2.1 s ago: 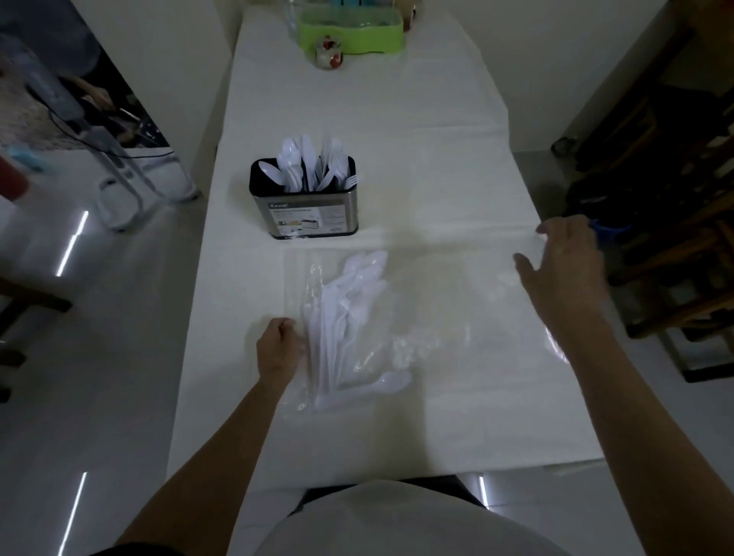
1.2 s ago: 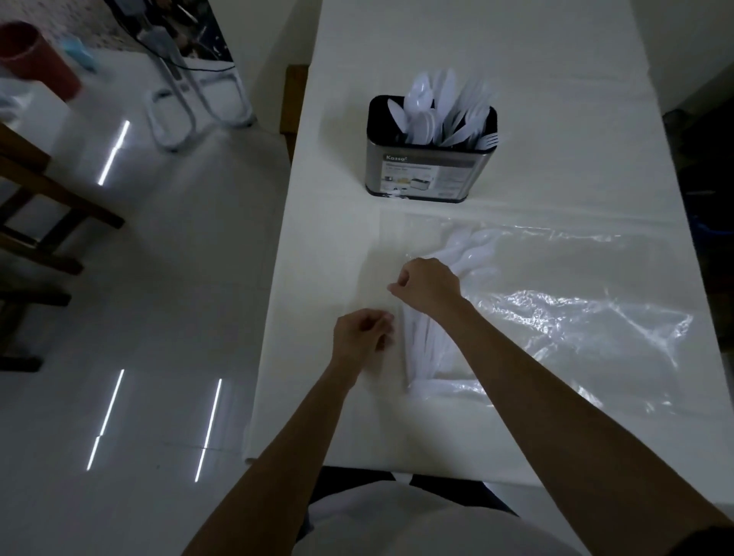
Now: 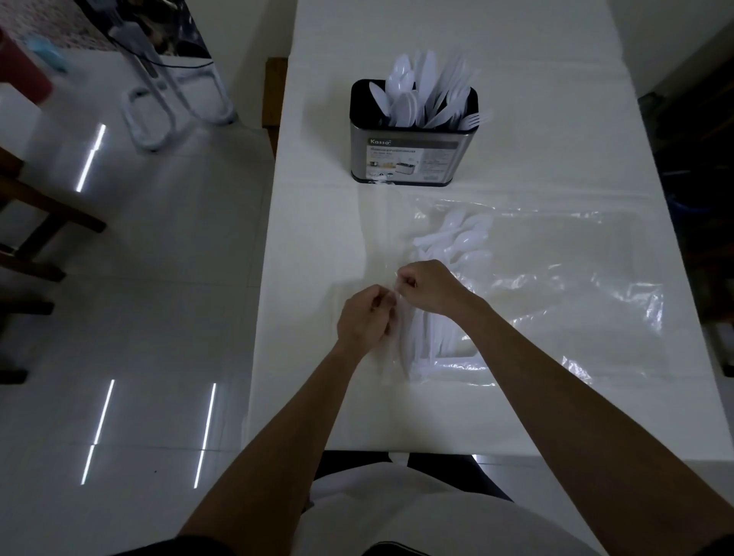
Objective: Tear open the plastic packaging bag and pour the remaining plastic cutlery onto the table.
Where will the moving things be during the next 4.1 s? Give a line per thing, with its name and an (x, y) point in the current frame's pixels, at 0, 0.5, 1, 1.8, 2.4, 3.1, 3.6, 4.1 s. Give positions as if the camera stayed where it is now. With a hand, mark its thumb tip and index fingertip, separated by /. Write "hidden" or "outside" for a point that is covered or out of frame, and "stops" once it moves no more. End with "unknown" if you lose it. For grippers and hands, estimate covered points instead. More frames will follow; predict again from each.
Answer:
clear plastic packaging bag: (522, 292) (530, 298) (526, 297) (541, 296) (543, 294) (538, 302) (521, 308) (513, 310)
bunch of white plastic cutlery: (442, 300) (442, 300) (442, 300) (471, 294) (465, 296) (418, 303) (391, 310) (319, 306)
left hand: (388, 293)/(393, 309) (383, 295)/(390, 308) (378, 298)/(385, 302) (432, 324)/(482, 290) (438, 305)/(480, 292) (411, 300)/(440, 298) (363, 288)/(384, 300) (296, 306)/(325, 311)
right hand: (404, 284)/(416, 297) (426, 285)/(437, 298) (511, 255)/(515, 275) (519, 276)/(524, 296) (516, 275)/(519, 296) (489, 286)/(495, 304) (473, 290)/(486, 308) (482, 294)/(499, 309)

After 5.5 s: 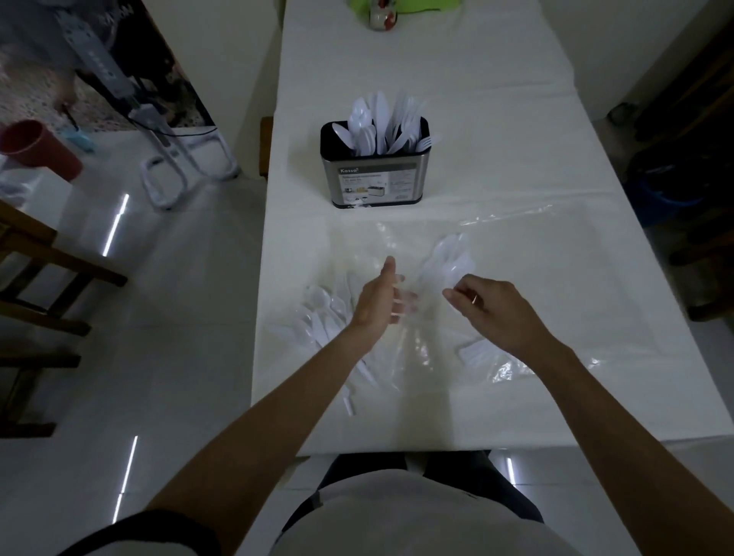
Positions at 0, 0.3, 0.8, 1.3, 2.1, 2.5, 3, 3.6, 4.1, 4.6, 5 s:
clear plastic packaging bag: (482, 292) (485, 293) (501, 290) (522, 263) (560, 233) (553, 251) (554, 250) (556, 256) (553, 256) (578, 262) (564, 270)
bunch of white plastic cutlery: (327, 332) (327, 332) (327, 332) (327, 332) (327, 332) (327, 332) (327, 332) (334, 321) (346, 302) (348, 306) (356, 308)
left hand: (393, 261)/(410, 281) (412, 271)/(409, 280) (402, 282)/(404, 284) (414, 267)/(413, 275) (411, 264)/(428, 273) (446, 293)/(401, 254) (438, 283)/(409, 254) (416, 283)/(381, 259) (410, 257)/(390, 248) (414, 276)/(397, 257) (432, 313)/(419, 312)
right hand: (446, 292)/(462, 308) (570, 268)/(574, 269) (586, 257)/(603, 262) (612, 228)/(605, 243) (704, 161)/(708, 174) (686, 195)/(695, 205) (683, 206)/(698, 214) (683, 210)/(697, 212) (687, 213)/(699, 221) (717, 223)/(730, 224) (705, 224)/(718, 225)

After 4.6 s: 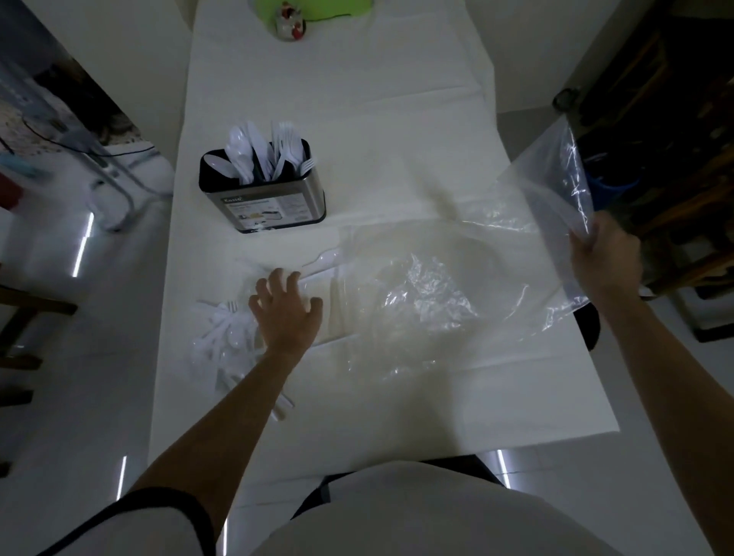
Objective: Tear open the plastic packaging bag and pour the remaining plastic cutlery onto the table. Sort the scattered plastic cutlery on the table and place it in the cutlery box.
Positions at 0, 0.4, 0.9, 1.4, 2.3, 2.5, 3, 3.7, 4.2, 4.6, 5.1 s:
clear plastic packaging bag: (464, 275) (452, 284) (445, 282) (438, 282) (496, 277) (500, 264) (463, 210) (451, 204) (459, 215) (451, 217) (451, 217)
bunch of white plastic cutlery: (243, 338) (249, 340) (255, 327) (262, 336) stops
left hand: (313, 300)/(296, 282) (330, 337)/(321, 335) (326, 285)/(307, 258) (286, 275)/(272, 266) (394, 308)/(379, 286) (375, 271)/(368, 244) (382, 150)/(379, 119) (432, 261)/(406, 224) (438, 281)/(409, 245) (420, 291)/(384, 259) (264, 351)/(235, 335)
right hand: (576, 233)/(592, 232) (567, 235)/(582, 233) (560, 233)/(576, 234) (552, 234)/(567, 238) (614, 233)/(624, 245) (614, 242)/(607, 263) (523, 262)/(527, 258) (517, 279)/(532, 286) (510, 295)/(528, 273) (485, 293)/(501, 268) (363, 323)/(366, 299)

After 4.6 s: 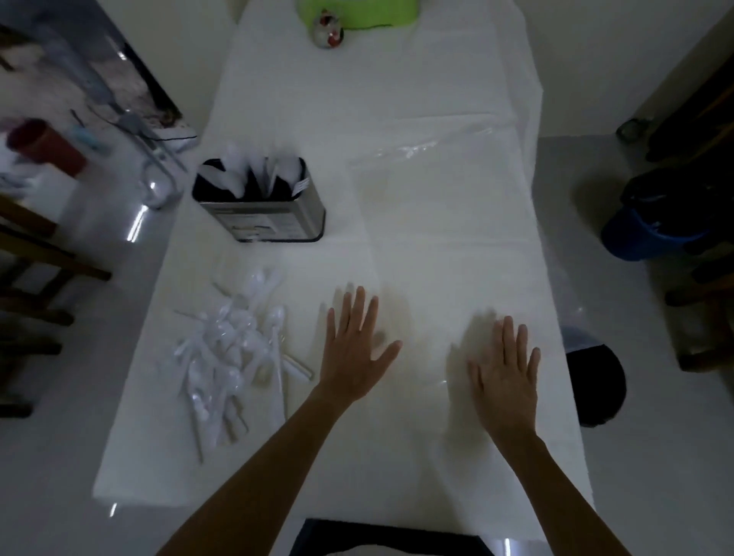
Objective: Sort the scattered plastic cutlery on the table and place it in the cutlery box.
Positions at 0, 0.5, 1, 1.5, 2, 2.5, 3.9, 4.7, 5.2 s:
bunch of white plastic cutlery: (227, 355) (227, 355) (214, 349) (221, 353) (206, 377) stops
stack of white plastic spoons: (278, 350) (278, 350) (280, 338) (300, 320) (336, 307) (318, 329) (250, 356) (314, 371) (318, 365)
left hand: (399, 339)/(371, 294) (223, 373)/(204, 348) (180, 327)/(184, 318) (218, 285)/(219, 291) (258, 261)/(248, 259) (237, 238)/(239, 240) (241, 334)/(249, 315) (232, 321)/(249, 304) (246, 289)/(253, 288)
right hand: (473, 353)/(500, 326) (334, 359)/(346, 332) (285, 317)/(295, 325) (309, 291)/(311, 294) (336, 290)/(332, 302) (308, 316)/(300, 322) (240, 353)/(220, 368) (309, 381)/(294, 394) (311, 373)/(298, 385)

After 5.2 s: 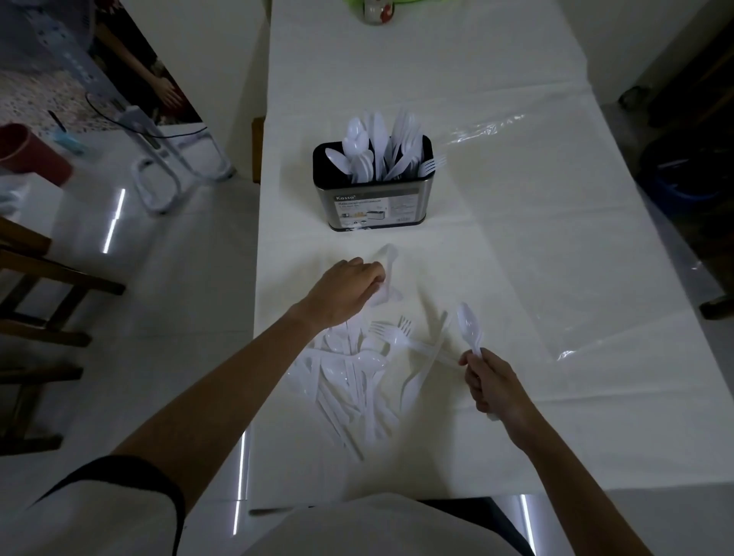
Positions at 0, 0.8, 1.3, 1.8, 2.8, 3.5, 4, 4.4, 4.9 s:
stack of white plastic spoons: (474, 346) (424, 329) (456, 338) (433, 317) (421, 324) (440, 329) (413, 329) (397, 331) (404, 330)
white plastic knife: (384, 275) (397, 285) stops
left hand: (376, 279)/(377, 277) (406, 301)/(403, 317) (365, 292)/(341, 297) (360, 287)/(364, 297) (343, 320)/(344, 306) (368, 285)/(368, 291) (379, 291)/(390, 284) (395, 306)/(398, 287) (398, 303)/(395, 299)
right hand: (468, 355)/(460, 368) (427, 323)/(407, 345) (448, 346)/(451, 364) (428, 325)/(425, 340) (419, 321)/(419, 345) (439, 328)/(432, 349) (408, 323)/(403, 348) (400, 323)/(389, 356) (397, 333)/(392, 353)

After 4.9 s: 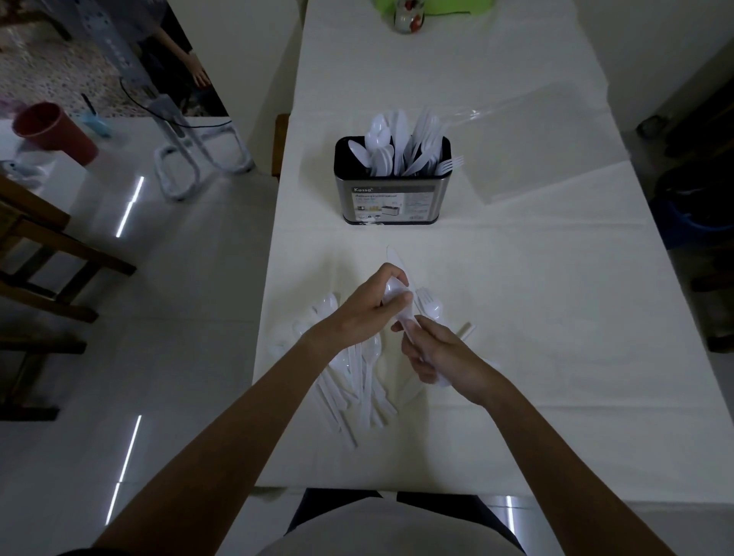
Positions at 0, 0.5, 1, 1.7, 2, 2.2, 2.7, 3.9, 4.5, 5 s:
stack of white plastic spoons: (409, 319) (405, 296) (384, 250) (385, 125) (378, 138) (384, 144) (378, 162) stops
white plastic spoon: hidden (326, 331) (326, 331) (326, 331) (326, 331) (326, 331) (326, 331) (326, 331) (327, 313) (360, 327)
white plastic spoon: (369, 369) (369, 369) (369, 369) (369, 369) (369, 369) (369, 369) (369, 369) (369, 369) (371, 360) (383, 333)
left hand: (406, 292)/(403, 288) (392, 262)/(395, 249) (396, 210)/(398, 204) (336, 166)/(345, 154) (337, 168)/(346, 156) (337, 170)/(346, 160) (337, 169)/(347, 163) (299, 283)/(306, 279) (328, 291)/(324, 288) (354, 307)/(347, 301)
right hand: (403, 320)/(397, 339) (399, 294)/(398, 318) (372, 259)/(378, 267) (370, 134)/(381, 136) (365, 149)/(386, 155) (372, 159)/(395, 166) (369, 169)/(379, 165) (387, 290)/(387, 276) (363, 341)/(374, 374) (382, 319)/(374, 338)

